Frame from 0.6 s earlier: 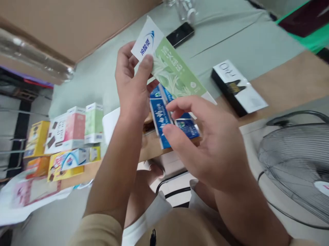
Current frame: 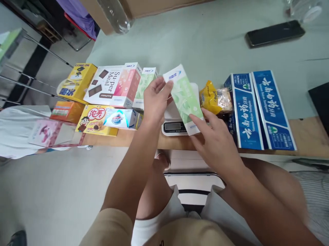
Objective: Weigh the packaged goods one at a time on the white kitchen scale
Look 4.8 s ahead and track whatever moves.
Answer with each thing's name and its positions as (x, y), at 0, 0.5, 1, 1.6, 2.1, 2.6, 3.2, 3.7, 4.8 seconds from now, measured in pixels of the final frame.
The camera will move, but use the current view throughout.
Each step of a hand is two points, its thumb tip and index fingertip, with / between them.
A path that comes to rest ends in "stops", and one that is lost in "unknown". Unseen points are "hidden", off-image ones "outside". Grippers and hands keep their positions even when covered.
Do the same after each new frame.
green and white toothpaste box: (184, 100) (179, 100) (172, 102) (122, 78) (117, 86) (136, 89) (140, 85) stops
silver and black PRO box: (322, 104) (322, 104) (322, 104) (322, 104) (322, 104) (322, 104) (322, 104) (322, 104) outside
left hand: (174, 78)/(169, 77) (174, 114)/(172, 96) (144, 120)/(146, 102) (97, 111)/(104, 109) (121, 112)/(127, 114) (121, 111)/(112, 128) (103, 119)/(105, 136) (187, 128)/(175, 140) (322, 90)/outside
right hand: (195, 133)/(187, 116) (187, 133)/(179, 114) (185, 132)/(176, 119) (146, 103)/(140, 89) (144, 61)/(151, 51) (143, 71)/(149, 73) (149, 35)/(146, 43) (236, 92)/(255, 129) outside

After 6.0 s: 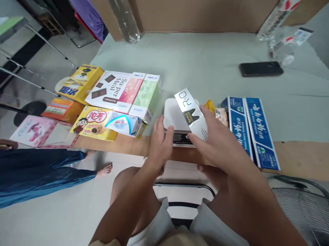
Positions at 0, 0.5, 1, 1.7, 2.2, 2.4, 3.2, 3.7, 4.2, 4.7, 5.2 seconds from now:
silver and black PRO box: (192, 115) (192, 122) (195, 115) (170, 103) (165, 106) (160, 104) (160, 101) stops
blue toothpaste box: (261, 133) (261, 133) (261, 133) (261, 133) (261, 133) (261, 133) (262, 128) (265, 128) (237, 119) (208, 110) (209, 114)
left hand: (171, 125)/(166, 115) (177, 126)/(175, 113) (185, 139)/(184, 119) (152, 156)/(158, 143) (160, 130)/(159, 138) (157, 128)/(158, 131) (252, 172)/(257, 168) (269, 170)/(278, 163) (191, 123)/(186, 114) (195, 125)/(188, 116) (207, 129)/(201, 112)
right hand: (191, 133)/(197, 106) (185, 145)/(194, 115) (186, 138)/(192, 114) (161, 125)/(158, 106) (164, 121)/(162, 112) (163, 122)/(158, 113) (258, 132)/(259, 120) (260, 140)/(270, 122) unknown

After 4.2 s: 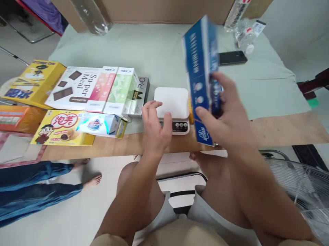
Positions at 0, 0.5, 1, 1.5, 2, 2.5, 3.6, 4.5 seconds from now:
blue toothpaste box: (213, 105) (186, 100) (187, 103) (180, 96) (153, 98) (149, 96) (157, 96) (157, 96)
larger blue toothpaste box: (204, 131) (204, 131) (204, 131) (204, 131) (204, 131) (204, 131) (246, 101) (182, 98)
left hand: (169, 113)/(165, 105) (174, 115)/(169, 108) (186, 117)/(179, 102) (186, 135)/(177, 104) (161, 123)/(153, 104) (152, 118)/(153, 113) (238, 141)/(235, 118) (181, 124)/(173, 108)

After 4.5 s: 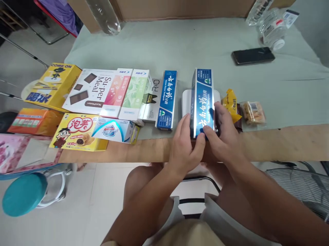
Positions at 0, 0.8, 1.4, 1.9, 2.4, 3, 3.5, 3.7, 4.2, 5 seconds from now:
larger blue toothpaste box: (203, 103) (169, 93) stops
yellow snack packet: (231, 106) (231, 106) (231, 106) (229, 104) (240, 98) (207, 110) (199, 139) (165, 150) (159, 140) (168, 137)
left hand: (203, 134)/(192, 114) (158, 122)/(160, 105) (181, 157)/(166, 118) (237, 135)/(234, 113) (217, 131)/(216, 109) (209, 136)/(209, 119) unknown
right hand: (203, 126)/(210, 104) (169, 133)/(159, 111) (198, 132)/(194, 116) (229, 125)/(223, 110) (247, 112)/(238, 116) (209, 122)/(211, 109) (197, 148)/(204, 142) (171, 155)/(173, 154) (165, 155)/(167, 155) (246, 122)/(246, 119)

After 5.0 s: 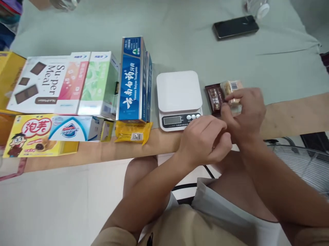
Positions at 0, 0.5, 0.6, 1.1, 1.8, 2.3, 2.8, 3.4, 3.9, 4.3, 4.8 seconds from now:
clear-wrapped pastry: (233, 92) (242, 91) (244, 83) (180, 94) (137, 137) (129, 137) (126, 135) stops
dark brown snack packet: (215, 98) (215, 98) (215, 98) (215, 98) (215, 98) (215, 98) (215, 99) (210, 82) (179, 93) (191, 84) (145, 157)
left hand: (225, 132)/(225, 137) (235, 132)/(240, 119) (233, 133)/(240, 125) (176, 133)/(179, 126) (124, 142)/(122, 147) (111, 154)/(112, 163) (201, 145)/(202, 151) (204, 116)/(215, 103) (189, 111)/(193, 91) (170, 141)/(177, 130) unknown
right hand: (224, 105)/(223, 102) (240, 101)/(248, 89) (240, 98)/(252, 86) (189, 110)/(190, 91) (141, 146)/(136, 148) (132, 150)/(130, 144) (208, 107)/(211, 98) (214, 97)/(223, 83) (188, 104)/(192, 92) (193, 99)/(197, 89) (145, 166)/(147, 167)

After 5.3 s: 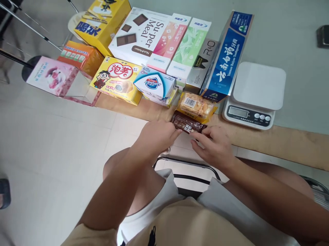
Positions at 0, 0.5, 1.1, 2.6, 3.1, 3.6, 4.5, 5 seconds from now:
dark brown snack packet: (189, 124) (187, 124) hidden (181, 122) stops
white Super Meal box: (140, 36) (140, 36) (140, 36) (134, 34) outside outside (273, 72) outside
left hand: (179, 130)/(171, 139) (194, 132)/(180, 149) (203, 108)/(185, 131) (78, 3)/(109, 25) unknown
right hand: (193, 136)/(190, 136) (196, 140)/(197, 139) (220, 124)/(223, 124) (150, 24)/(155, 26) outside outside outside/(321, 74) outside

